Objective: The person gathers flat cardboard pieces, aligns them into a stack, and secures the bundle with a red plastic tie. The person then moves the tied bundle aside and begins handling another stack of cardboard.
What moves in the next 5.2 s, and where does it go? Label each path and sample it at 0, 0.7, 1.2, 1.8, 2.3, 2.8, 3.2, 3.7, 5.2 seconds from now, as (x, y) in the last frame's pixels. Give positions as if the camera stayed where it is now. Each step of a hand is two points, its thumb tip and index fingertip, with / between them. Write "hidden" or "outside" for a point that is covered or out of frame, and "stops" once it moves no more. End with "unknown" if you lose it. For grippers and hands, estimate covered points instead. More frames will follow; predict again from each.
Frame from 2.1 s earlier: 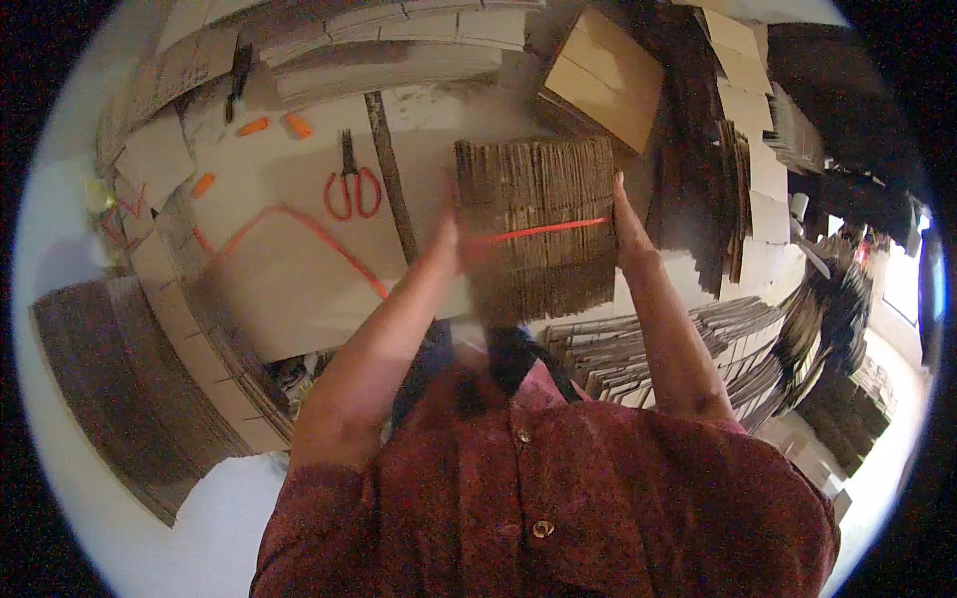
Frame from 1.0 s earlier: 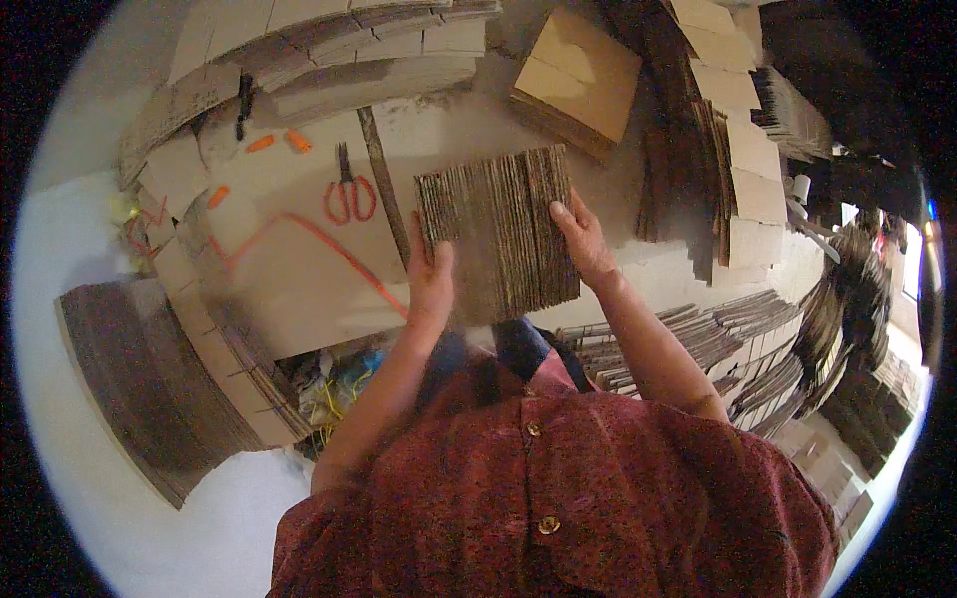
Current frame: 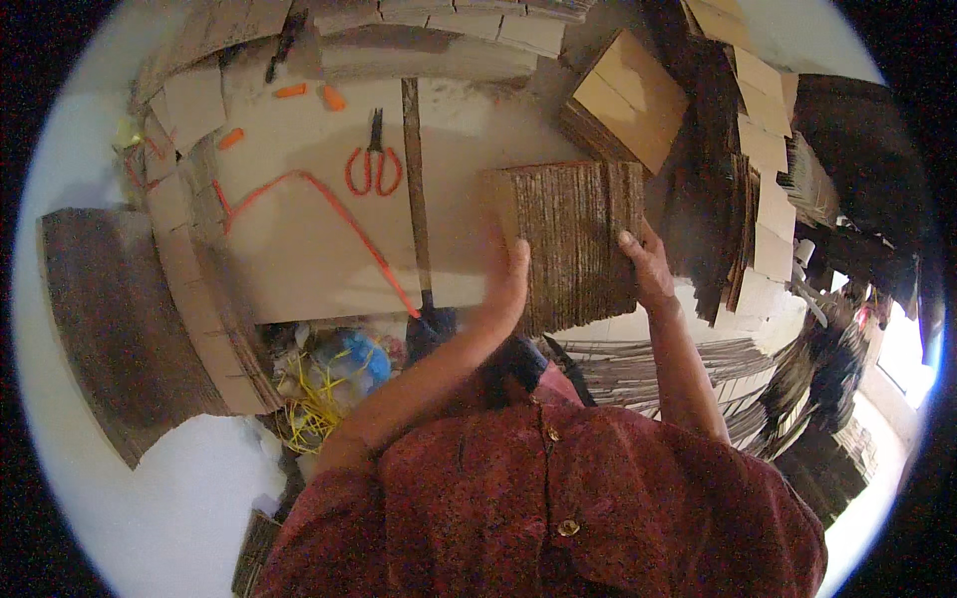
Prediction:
bundle of flat cardboard pieces: (568, 245) (593, 241) (577, 245) (577, 245) (577, 245) (577, 245) (577, 245) (577, 245) (470, 226)
red plastic tie: (311, 176) (306, 175) (277, 321) (288, 209) (313, 223) (302, 233) (294, 207) (390, 210) (274, 183)
left hand: (519, 243)/(509, 226) (391, 272)/(394, 254) (392, 319)/(384, 309) (129, 258)/(129, 257) (232, 208)/(227, 198) (378, 177)/(366, 174) (350, 202)/(354, 205) (377, 231)/(373, 230) (397, 270)/(415, 249)
right hand: (619, 232)/(617, 210) (645, 240)/(647, 223) (430, 304)/(411, 257) (441, 199)/(436, 198) (423, 163)/(419, 152) (432, 193)/(425, 190) (407, 160)/(411, 157) (471, 136)/(468, 128) (555, 184)/(541, 176)

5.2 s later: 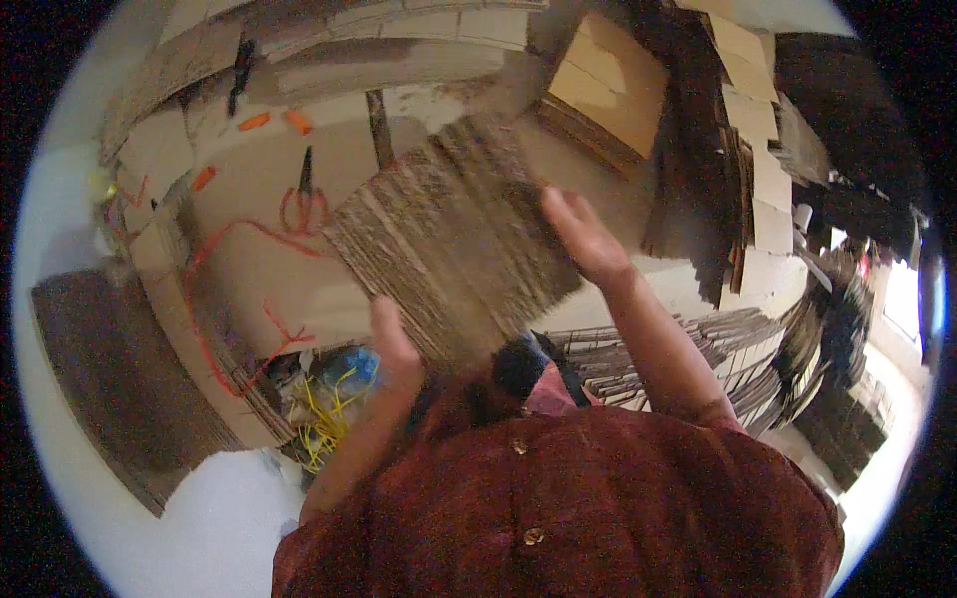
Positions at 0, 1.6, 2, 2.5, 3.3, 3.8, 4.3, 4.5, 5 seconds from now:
bundle of flat cardboard pieces: (453, 244) (522, 230) (519, 235) (499, 243) (494, 252) (494, 250) (466, 249) (480, 246) (446, 271)
red plastic tie: (247, 224) (254, 238) (256, 242) (303, 264) (576, 207) (426, 290) (373, 295) (372, 305) (412, 268)
left hand: (384, 297)/(400, 271) (565, 288)/(561, 259) (565, 291)/(561, 261) (576, 289)/(573, 261) (586, 287)/(584, 265) (456, 302)/(438, 283) (475, 297)/(461, 275) (472, 299)/(466, 281) (424, 277)/(414, 270)
right hand: (538, 190)/(522, 179) (533, 175)/(524, 178) (531, 206)/(527, 205) (583, 231)/(583, 230) (593, 263)/(589, 253) (465, 299)/(461, 292) (435, 317)/(422, 310) (432, 302)/(413, 296) (412, 293)/(403, 298)

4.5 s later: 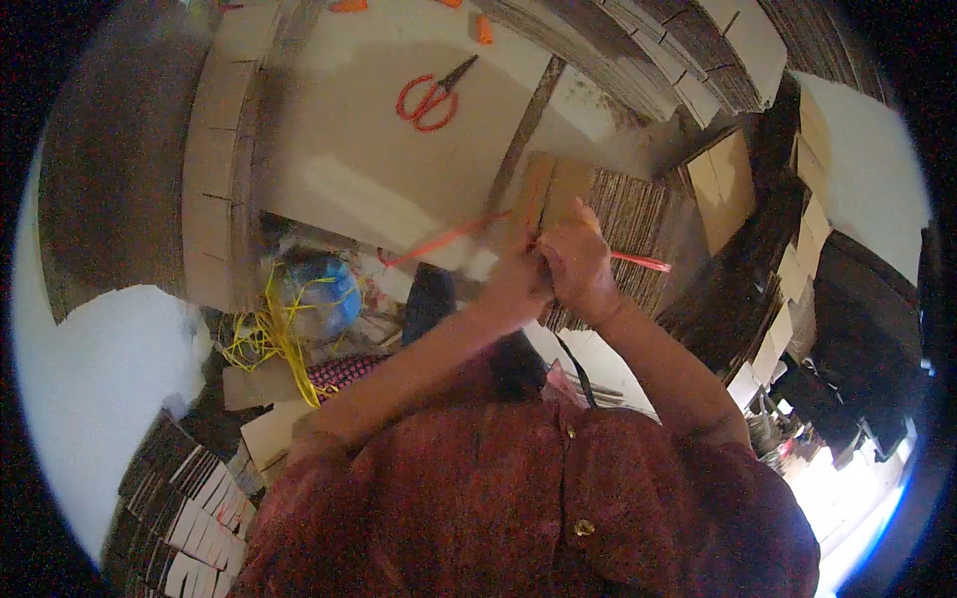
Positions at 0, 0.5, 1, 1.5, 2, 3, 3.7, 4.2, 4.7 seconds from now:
red plastic tie: (478, 224) (507, 218) (545, 218) (622, 253) (623, 254) (540, 206) (541, 265) (570, 191) (588, 163)
left hand: (550, 277)/(551, 259) (479, 233)/(471, 221) (534, 225)/(539, 227) (535, 197)/(531, 210) (528, 212)/(521, 217) (523, 223)/(534, 216) (511, 219)/(511, 211) (543, 172)/(565, 192) (548, 165)/(546, 162)
right hand: (542, 257)/(534, 242) (549, 239)/(546, 237) (552, 247)/(553, 228) (536, 239)/(540, 220) (539, 231)/(539, 207) (536, 248)/(536, 245) (584, 240)/(584, 234) (610, 204)/(587, 236) (640, 194)/(622, 229)

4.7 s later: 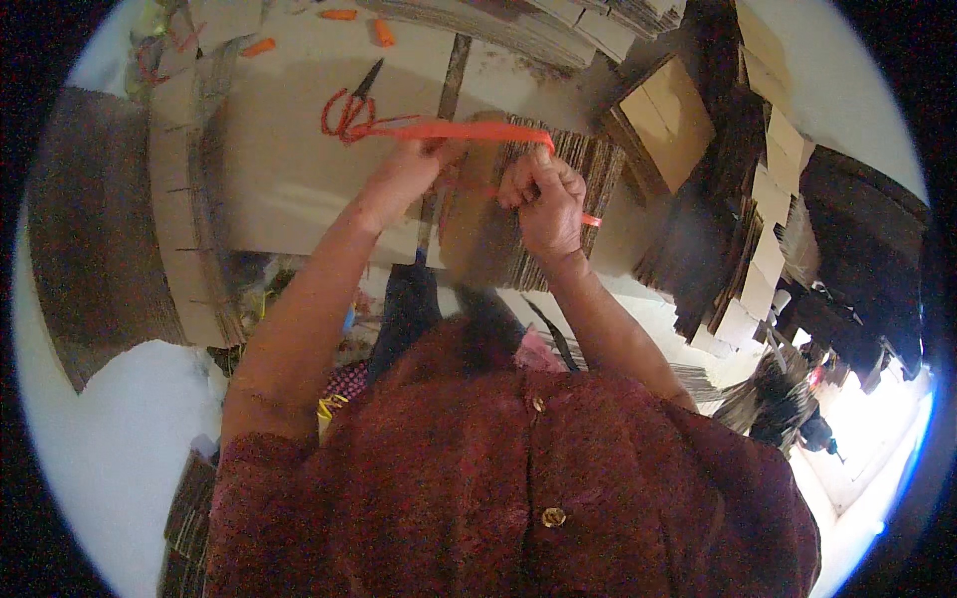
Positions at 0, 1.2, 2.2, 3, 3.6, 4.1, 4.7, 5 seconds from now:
bundle of flat cardboard pieces: (531, 202) (539, 207) (540, 205) (540, 204) (550, 201) (550, 201) (557, 222) (552, 220)
red plastic tie: (486, 133) (523, 131) (508, 194) (517, 148) (516, 137) (472, 171) (485, 191) (486, 197)
left hand: (454, 146)/(454, 144) (495, 194)/(476, 188) (477, 172)/(455, 184) (477, 187)/(475, 184) (431, 136)/(442, 157) (466, 132)/(459, 141) (475, 156)/(462, 149) (473, 163)/(460, 149)
right hand: (540, 148)/(532, 189) (546, 146)/(525, 165) (663, 154)/(704, 137) (516, 150)/(519, 142) (537, 148)/(513, 150) (537, 160)/(517, 163) (555, 184)/(538, 182) (560, 186)/(546, 187)

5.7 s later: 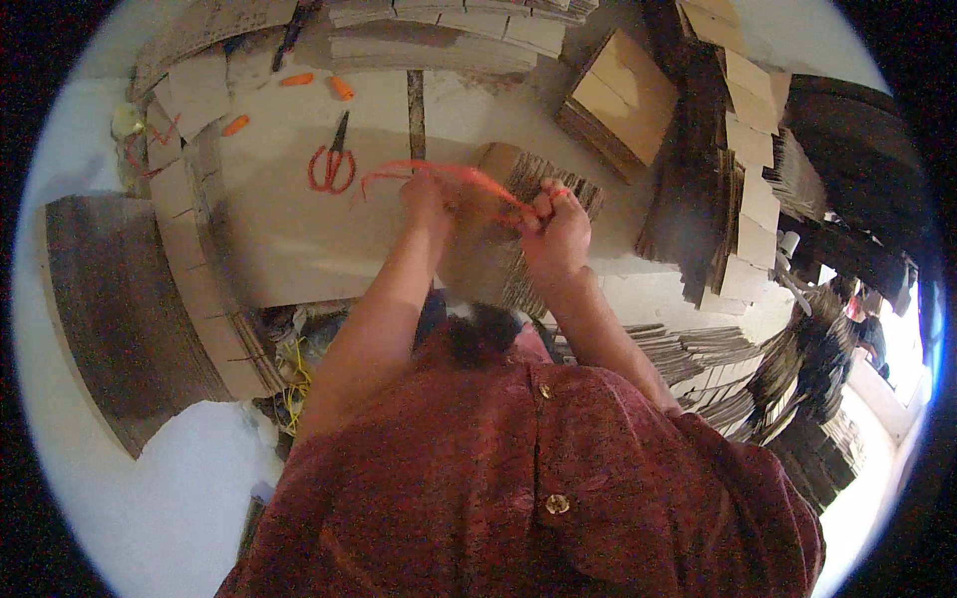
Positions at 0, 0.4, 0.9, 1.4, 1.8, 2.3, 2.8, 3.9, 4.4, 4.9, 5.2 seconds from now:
red plastic tie: (486, 184) (489, 168) (469, 176) (456, 198) (441, 203) (448, 221) (453, 204) (502, 181) stops
left hand: (428, 165)/(438, 177) (499, 207)/(495, 207) (482, 218)/(484, 217) (474, 224)/(473, 224) (449, 220)/(458, 223) (419, 191)/(435, 199) (422, 180)/(441, 182) (439, 170)/(449, 183) (451, 235)/(449, 223) (423, 184)/(439, 196) (428, 177)/(451, 188)
right hand: (554, 186)/(543, 184) (514, 172)/(511, 164) (500, 230)/(493, 206) (484, 232)/(470, 211) (476, 235)/(465, 219) (472, 235)/(471, 229) (470, 240)/(469, 236) (509, 213)/(503, 229) (506, 205)/(501, 218) (502, 209)/(497, 223) (505, 214)/(503, 230)

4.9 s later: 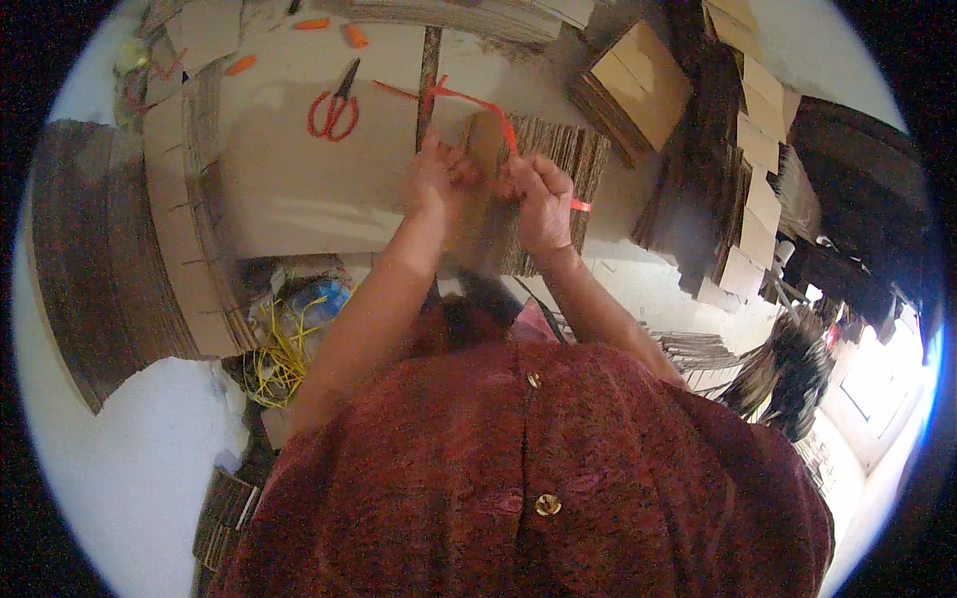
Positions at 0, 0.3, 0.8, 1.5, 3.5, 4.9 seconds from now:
red plastic tie: (510, 144) (515, 146) (541, 123) (467, 163) (433, 169) (474, 182)
left hand: (432, 134)/(447, 147) (436, 130)/(459, 144) (501, 169)/(494, 174) (491, 167)/(487, 177) (480, 190)/(477, 177) (464, 183)/(471, 174)
right hand: (515, 161)/(508, 176) (518, 167)/(514, 184) (538, 148)/(529, 155) (506, 197)/(502, 173) (505, 192)/(503, 175) (507, 201)/(510, 196)

